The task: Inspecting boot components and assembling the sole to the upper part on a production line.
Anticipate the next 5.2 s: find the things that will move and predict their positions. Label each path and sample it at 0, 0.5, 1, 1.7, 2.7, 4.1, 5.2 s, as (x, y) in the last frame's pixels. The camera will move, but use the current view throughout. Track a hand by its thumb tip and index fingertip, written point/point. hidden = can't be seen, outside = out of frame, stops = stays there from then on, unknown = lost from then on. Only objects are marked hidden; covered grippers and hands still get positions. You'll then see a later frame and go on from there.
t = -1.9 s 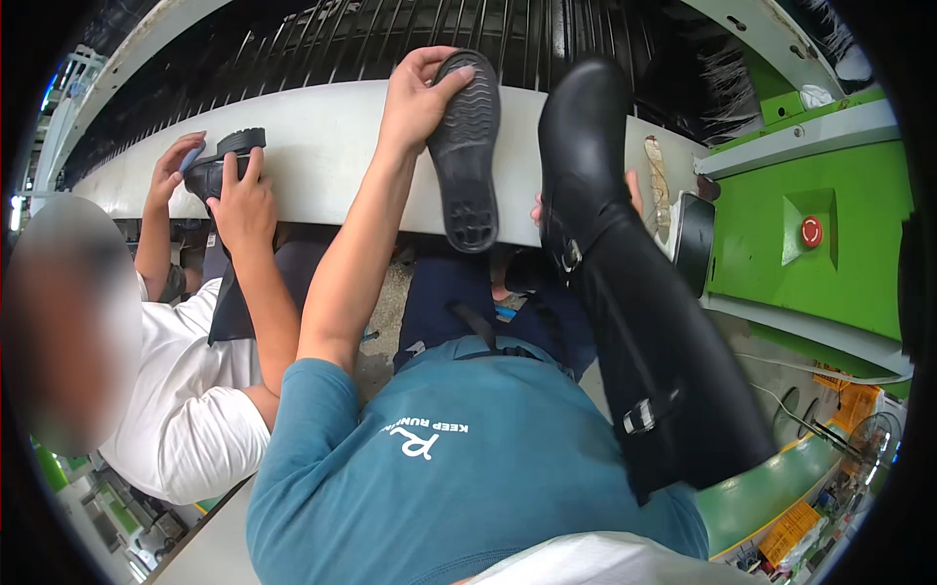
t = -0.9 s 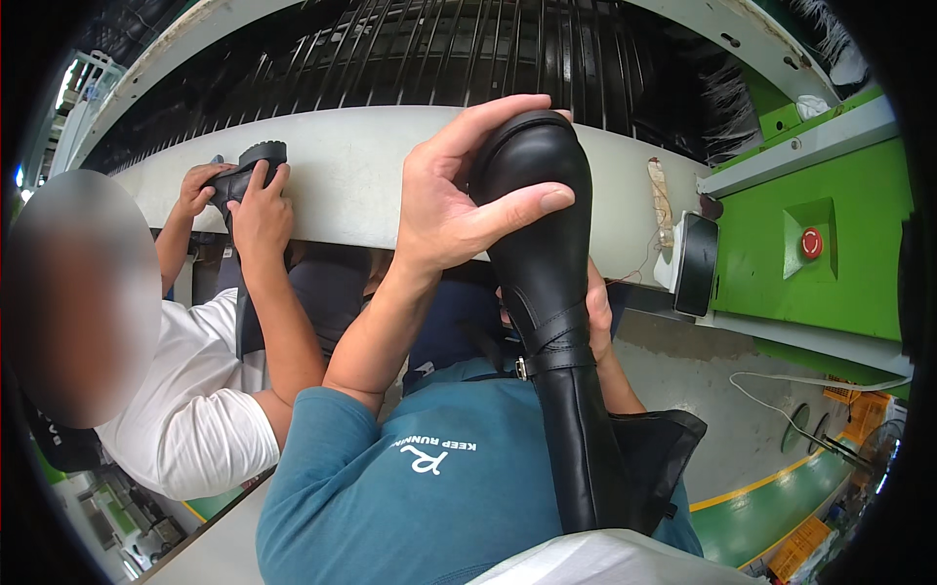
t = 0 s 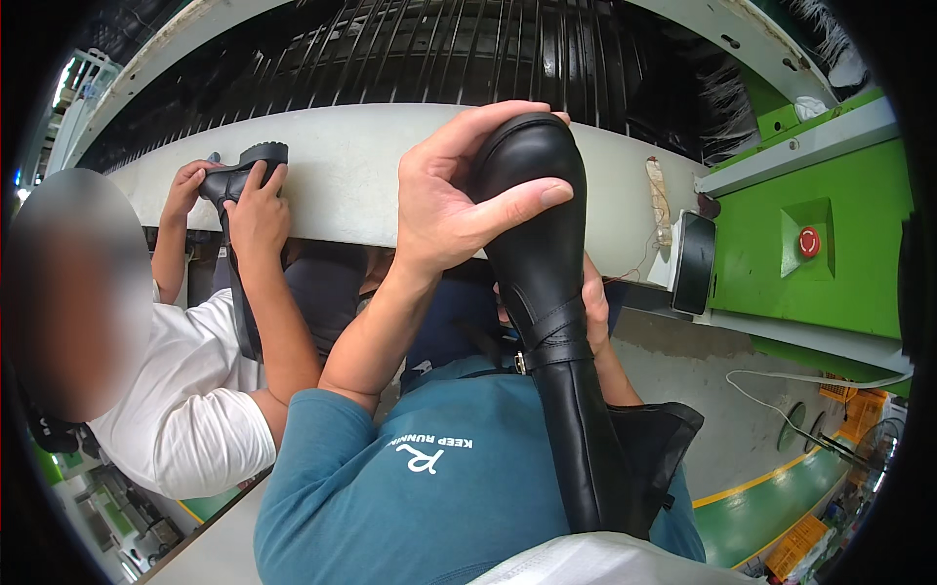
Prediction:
tall black boot upper with buckles: (556, 329) (554, 333) (562, 340) (562, 349) (597, 288) (620, 300) (541, 181)
black rubber sole: (512, 126) (519, 133) (541, 129) (522, 163) (547, 199) hidden (519, 261)
left hand: (563, 191)/(543, 110) (564, 195)/(549, 119) (587, 210)/(561, 115) (561, 234)/(534, 147) (515, 270)/(511, 207) (473, 251)/(468, 179) (502, 281)/(490, 220)
right hand: (600, 284)/(529, 236) (601, 289)/(523, 239) (600, 299)/(530, 241) (587, 285)/(562, 232) (629, 245)/(609, 219) (598, 232)/(583, 185) (525, 273)/(520, 232)

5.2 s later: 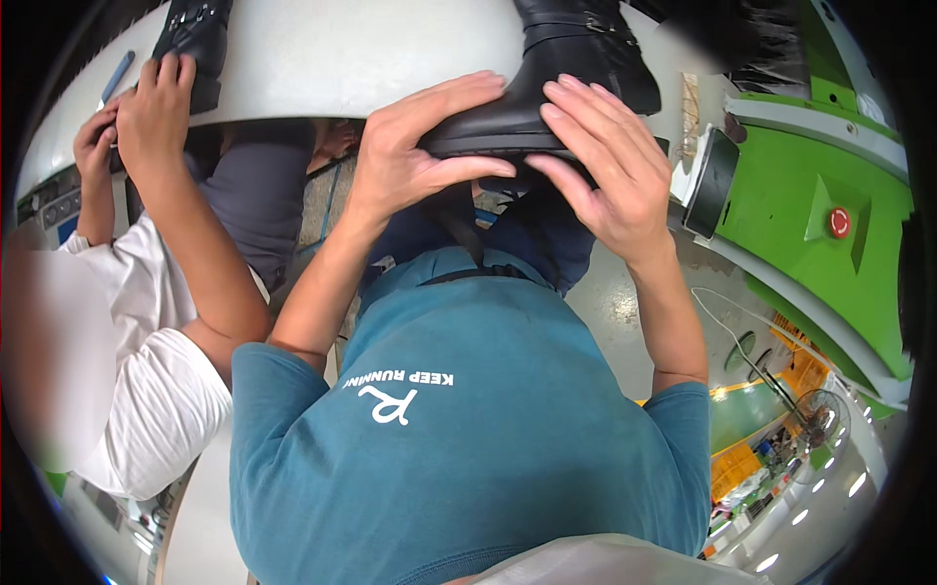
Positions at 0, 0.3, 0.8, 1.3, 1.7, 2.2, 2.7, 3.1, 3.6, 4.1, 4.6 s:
tall black boot upper with buckles: (578, 51) (572, 49) (576, 52) (587, 46) (589, 37) (720, 79) (654, 32) (677, 42) (666, 49) outside (488, 21)
black rubber sole: (534, 146) (514, 148) (546, 148) (543, 139) (580, 133) (713, 206) (733, 108) (740, 107) (739, 110) (625, 125) (531, 143)
left hand: (504, 168)/(497, 88) (509, 178)/(504, 91) (519, 161)/(521, 96) (545, 154)/(536, 104) (531, 145)/(520, 96) (685, 145)/(806, 67) (629, 100)/outside (664, 116)/outside (650, 120)/(669, 4) (460, 132)/(495, 50) (506, 149)/(480, 55)
right hand: (539, 162)/(546, 110) (542, 152)/(546, 135) (562, 153)/(582, 123) (579, 141)/(607, 117) (628, 61)/(608, 63) (720, 136)/(774, 55) (800, 119)/(747, 18) (800, 100)/(745, 14) (791, 108)/(735, 38) (473, 151)/(501, 90) (530, 160)/(531, 112)

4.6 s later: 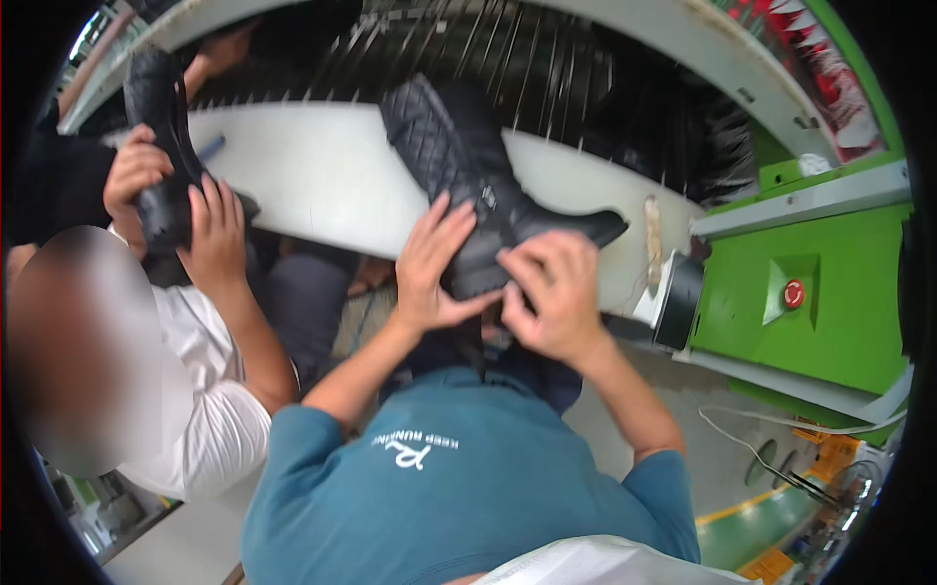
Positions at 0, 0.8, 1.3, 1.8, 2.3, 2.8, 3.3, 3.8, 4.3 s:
tall black boot upper with buckles: (476, 190) (478, 207) (533, 234) (544, 236) (470, 185) (549, 206) (535, 220) (533, 216) (538, 210)
black rubber sole: (505, 281) (514, 268) (538, 261) (552, 256) (572, 256) (506, 270) (498, 270) (491, 271) (504, 264)
left hand: (492, 286)/(470, 216) (496, 286)/(473, 220) (544, 265)/(547, 192) (553, 266)/(555, 208) (543, 263)/(556, 200) (477, 273)/(435, 205) (510, 267)/(511, 221) (515, 266)/(509, 221) (517, 257)/(506, 223)
right hand: (505, 293)/(500, 258) (545, 272)/(540, 225) (564, 262)/(557, 245) (566, 263)/(571, 217) (585, 267)/(590, 189) (573, 291)/(593, 234) (534, 273)/(539, 254) (534, 271)/(538, 257) (538, 271)/(562, 225)

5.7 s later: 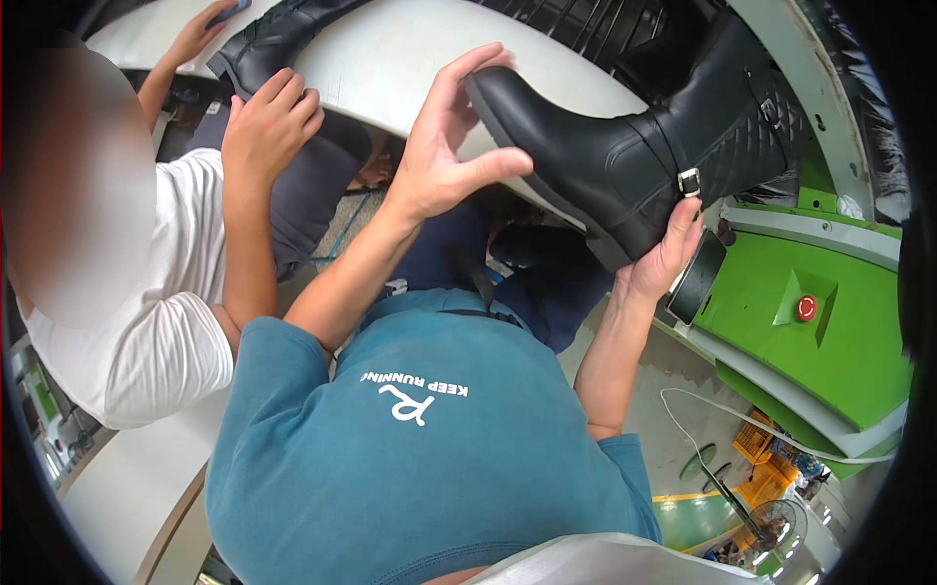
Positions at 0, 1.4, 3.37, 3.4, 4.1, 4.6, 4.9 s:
tall black boot upper with buckles: (666, 158) (593, 61) hidden hidden hidden hidden hidden
left hand: (535, 177)/(499, 51) (540, 141)/(535, 91) (654, 123)/(658, 110) (654, 130)/(656, 120) (658, 136)/(655, 131) stops
right hand: (696, 205)/(682, 171) (548, 197)/(602, 149) (595, 169)/(603, 160) (600, 172)/(607, 163) (855, 118)/(875, 135) unknown

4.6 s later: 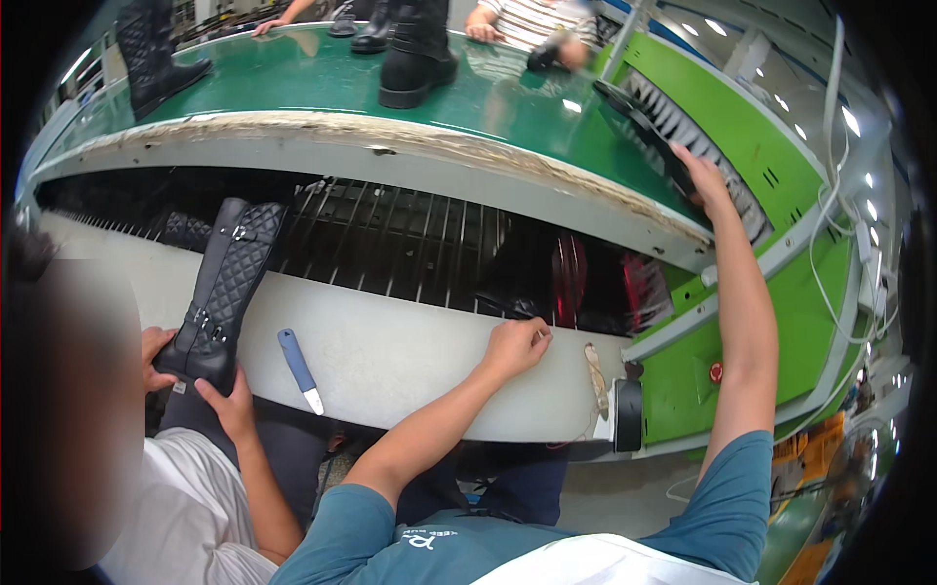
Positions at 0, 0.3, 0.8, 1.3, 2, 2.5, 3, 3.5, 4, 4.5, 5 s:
black rubber sole: (649, 136) (582, 135) stops
tall black boot upper with buckles: (603, 292) (603, 292) (603, 292) (603, 292) (590, 290) (617, 314) (605, 403) (635, 462) (681, 469) (646, 434) (612, 385)
left hand: (546, 338)/(543, 336) (542, 338)/(539, 336) (542, 343)/(536, 342) (568, 322)/(556, 317) (577, 299)/(560, 292) (614, 249)/(603, 273) (599, 273)/(576, 319) (606, 313)/(590, 328) (636, 324)/(598, 355) (639, 319)/(614, 353) (732, 262)/(701, 260)
right hand: (669, 147)/(678, 165) (612, 143)/(627, 142) (664, 167)/(670, 183) (668, 173)/(669, 188) (654, 164)/(657, 176) (661, 164)/(663, 176) (662, 168)/(663, 181) (600, 374)/(570, 373) (627, 370)/(603, 393) (534, 399)/(520, 400) (570, 396)/(563, 405)

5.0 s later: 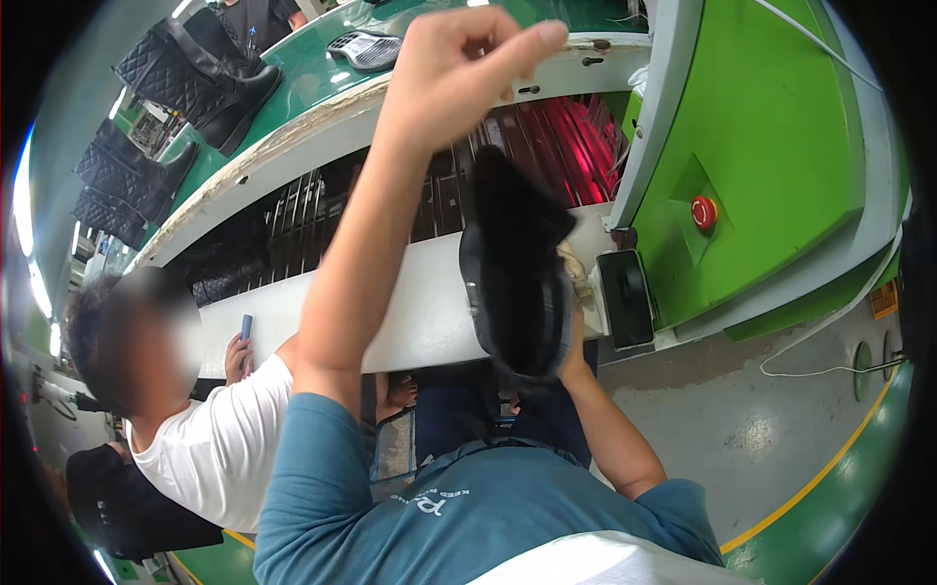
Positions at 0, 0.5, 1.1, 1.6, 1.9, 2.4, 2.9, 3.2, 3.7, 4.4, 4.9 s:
tall black boot upper with buckles: (515, 278) (471, 297) (471, 297) (490, 276) (500, 286) (391, 300) (429, 316) (387, 341) (433, 370) (388, 382) (397, 384)
black rubber sole: hidden hidden hidden outside (333, 73) (374, 252) (420, 274) (401, 283) (401, 283) (432, 276) (444, 278)
left hand: (562, 46)/(527, 73) (623, 16)/(611, 5) (625, 2)/(617, 3) outside (236, 75)/(233, 74) (341, 183)/(344, 179) (389, 209)/(386, 202) (471, 233)/(449, 196) (484, 282)/(459, 233) (400, 229)/(375, 223) (412, 231)/(400, 231)
right hand: (534, 295)/(537, 307) (526, 299)/(531, 313) (520, 296)/(528, 311) (524, 295)/(535, 308) (543, 291)/(536, 274) (513, 218)/(481, 261) (551, 207)/(522, 278) (525, 335)/(535, 342) (551, 295)/(518, 288) (539, 338)/(486, 348) (533, 345)/(491, 347)

